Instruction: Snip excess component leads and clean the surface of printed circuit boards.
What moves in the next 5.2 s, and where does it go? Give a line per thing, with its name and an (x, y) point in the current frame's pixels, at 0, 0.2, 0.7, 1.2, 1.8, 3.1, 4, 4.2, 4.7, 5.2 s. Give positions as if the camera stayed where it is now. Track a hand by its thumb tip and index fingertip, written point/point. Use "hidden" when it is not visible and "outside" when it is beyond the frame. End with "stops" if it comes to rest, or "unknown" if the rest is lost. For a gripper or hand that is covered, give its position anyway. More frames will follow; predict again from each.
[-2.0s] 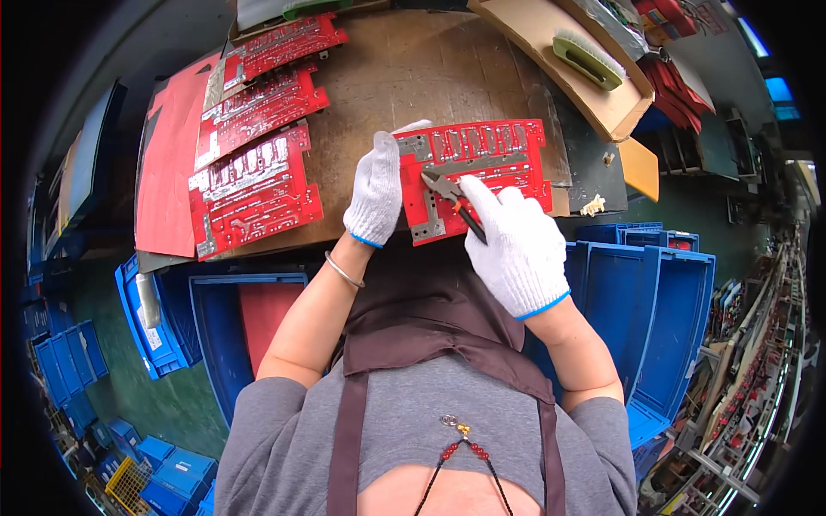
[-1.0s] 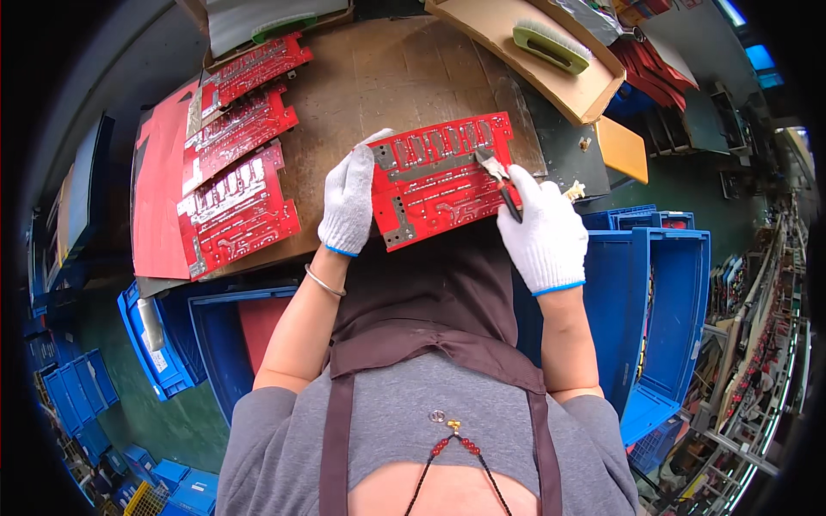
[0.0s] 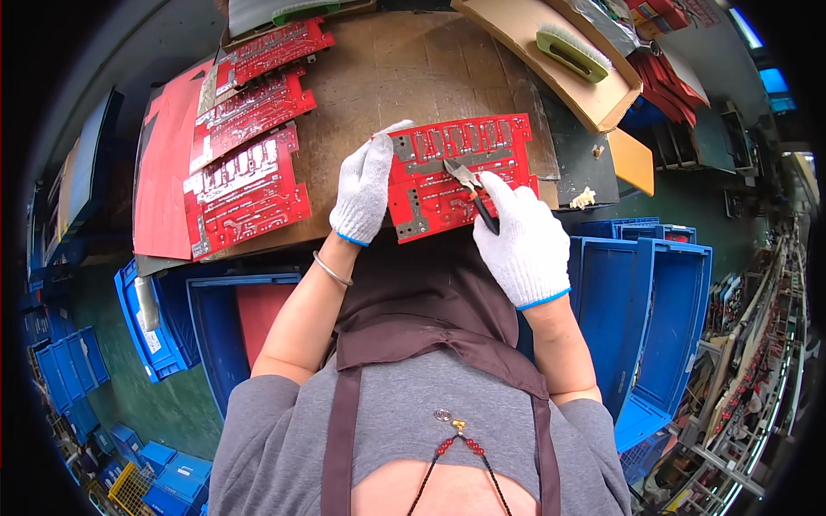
red and black diagonal cutters: (472, 191) (512, 183) (542, 178) (466, 188) (462, 184) (579, 200) (531, 191) (530, 187) (562, 174) (532, 189)
right hand: (486, 218)/(491, 177) (510, 211)/(519, 175) (536, 204)/(549, 175) (481, 222)/(486, 171) (476, 215)/(482, 165) (562, 207)/(574, 193) (540, 216)/(540, 176) (537, 213)/(538, 176) (558, 192)/(571, 159) (542, 212)/(533, 178)

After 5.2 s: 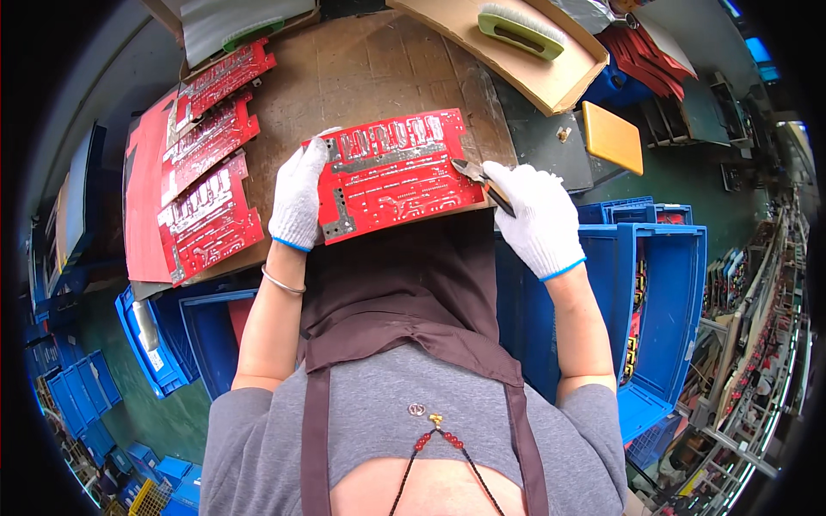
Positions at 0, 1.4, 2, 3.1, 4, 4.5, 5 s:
red printed circuit board: (396, 173) hidden (396, 172) (394, 169) (415, 146) stops
red and black diagonal cutters: (487, 183) (494, 163) (493, 163) (506, 157) (523, 167) (516, 171) (517, 170)
right hand: (501, 206)/(486, 171) (519, 182)/(495, 150) (521, 170)/(492, 143) (530, 168)/(500, 143) (542, 191)/(518, 159) (536, 195)/(510, 165) (538, 187)/(514, 159)

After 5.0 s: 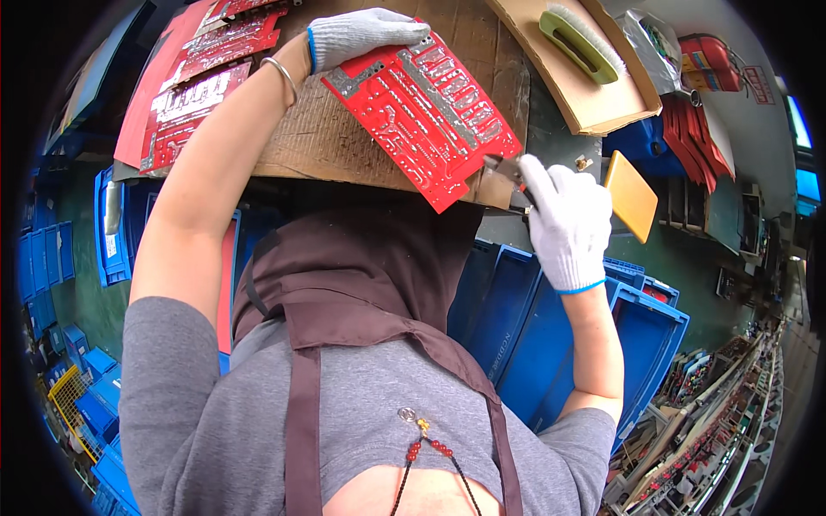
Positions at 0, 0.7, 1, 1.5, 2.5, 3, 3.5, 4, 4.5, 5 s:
red printed circuit board: (423, 117) (422, 111) (419, 113) (397, 123) (393, 86) (388, 89) (383, 87) (373, 84) (371, 82) (382, 87)
red and black diagonal cutters: (520, 178) (523, 178) (549, 181) (515, 194) (527, 150) stops
shallow cardboard tray: (578, 54) (578, 54) (578, 54) (578, 54) (567, 44) (564, 38) (615, 77) (633, 325) (633, 336) (634, 335)
green scrub brush: (581, 45) (581, 45) (581, 45) (581, 45) (581, 45) (581, 48) (632, 98) (633, 347) (626, 362) (634, 351)
left hand: (422, 39)/(427, 47) (420, 37)/(421, 48) (412, 36)/(420, 47) (342, 38)/(374, 40) (327, 54)/(343, 68) (319, 53)/(333, 54) (318, 52)/(330, 53) (309, 45)/(324, 50) (308, 45)/(323, 51) (318, 53)/(328, 55)
right hand: (536, 205)/(521, 164) (533, 203)/(520, 167) (553, 203)/(555, 165) (496, 210)/(498, 203) (619, 139)/(610, 141) (602, 127)/(597, 125) (633, 193)/(633, 182) (591, 398)/(593, 393) (600, 402)/(604, 402) (614, 365)/(637, 354)

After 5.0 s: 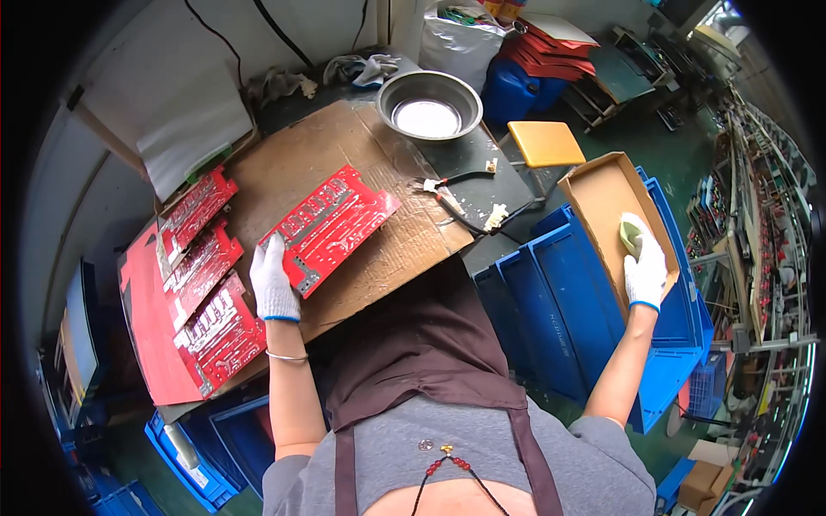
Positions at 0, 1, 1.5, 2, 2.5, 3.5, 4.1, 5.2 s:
green scrub brush: (632, 236) (431, 109) (392, 139) (319, 231) (326, 227) (289, 249) (296, 224) (270, 250)
left hand: (269, 237)/(275, 233) (287, 269)/(293, 260) (293, 271)/(298, 257) (296, 267)/(300, 253) (263, 275)/(305, 244) (264, 277)/(308, 245) (266, 275)/(317, 246) (278, 270)/(317, 251)
right hand: (630, 258)/(637, 235) (415, 93)/(418, 83) (383, 132)/(371, 112) (332, 224)/(320, 205) (312, 217)/(304, 200) (287, 237)/(275, 219) (285, 221)/(274, 206) (268, 261)/(258, 245)

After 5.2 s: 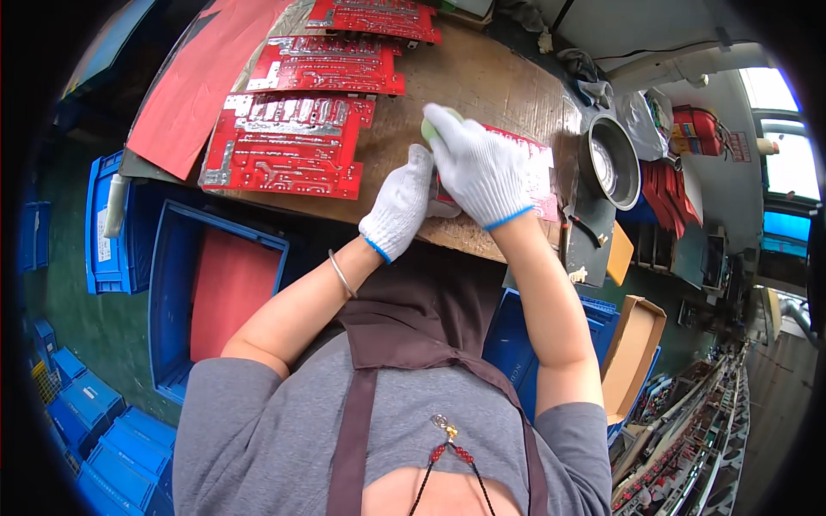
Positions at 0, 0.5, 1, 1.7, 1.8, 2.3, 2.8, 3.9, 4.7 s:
green scrub brush: (445, 133) (441, 132) (495, 165) (471, 138) (504, 132) (473, 144) (454, 134) (500, 148) (576, 159)
left hand: (412, 148)/(447, 168) (452, 184)/(453, 171) (453, 189)/(455, 169) (456, 194)/(458, 173) stops
right hand: (429, 137)/(431, 114) (428, 128)/(434, 105) (487, 159)/(483, 130) (475, 166)/(463, 139) (491, 162)/(481, 134) (475, 170)/(464, 142) (455, 163)/(444, 137) (492, 190)/(465, 162) (573, 170)/(581, 136)

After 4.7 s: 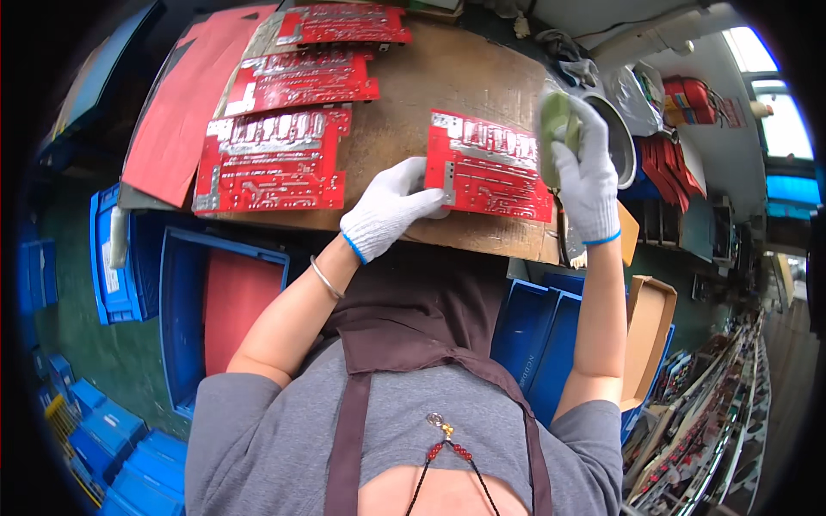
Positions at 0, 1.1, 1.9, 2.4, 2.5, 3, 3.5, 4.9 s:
green scrub brush: (556, 137) (547, 167) (465, 151) (557, 164) (513, 181) (428, 215) (553, 213) (450, 211)
left hand: (437, 194)/(438, 174) (429, 188)/(431, 169) (424, 203)/(426, 178) (432, 203)/(434, 177) (421, 190)/(430, 174) (376, 154)/(430, 170) (379, 154)/(424, 166) (415, 176)/(424, 180)
right hand: (554, 149)/(557, 112) (546, 144)/(548, 122) (484, 152)/(489, 128) (556, 147)/(556, 127) (509, 176)/(512, 149) (446, 228)/(452, 196) (554, 205)/(564, 186) (465, 221)/(469, 192)

